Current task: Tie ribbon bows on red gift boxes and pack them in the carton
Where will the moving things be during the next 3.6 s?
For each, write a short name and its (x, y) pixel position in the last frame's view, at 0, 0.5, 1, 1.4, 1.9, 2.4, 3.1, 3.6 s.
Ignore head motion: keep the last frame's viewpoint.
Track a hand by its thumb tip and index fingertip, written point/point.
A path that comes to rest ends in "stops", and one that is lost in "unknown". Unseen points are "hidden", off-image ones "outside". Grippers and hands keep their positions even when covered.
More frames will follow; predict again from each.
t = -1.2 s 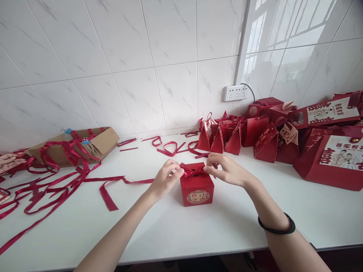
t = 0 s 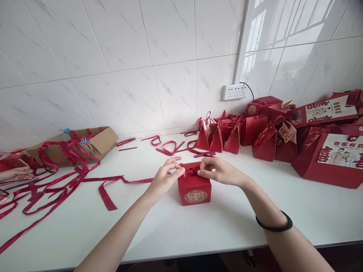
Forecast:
small red gift box with gold emblem and ribbon bow: (195, 187) (195, 188) (194, 192) (192, 197) (192, 196) (185, 171) (184, 184) (191, 159)
left hand: (185, 168)/(183, 177) (181, 173)/(177, 182) (180, 177)/(176, 187) (179, 182)/(171, 189) (193, 192)/(175, 171) unknown
right hand: (197, 171)/(204, 176) (203, 177)/(210, 177) (206, 178)/(212, 179) (209, 186)/(215, 186) (206, 182)/(213, 188) (202, 164)/(205, 169) (194, 200)/(192, 152) (200, 172)/(198, 144)

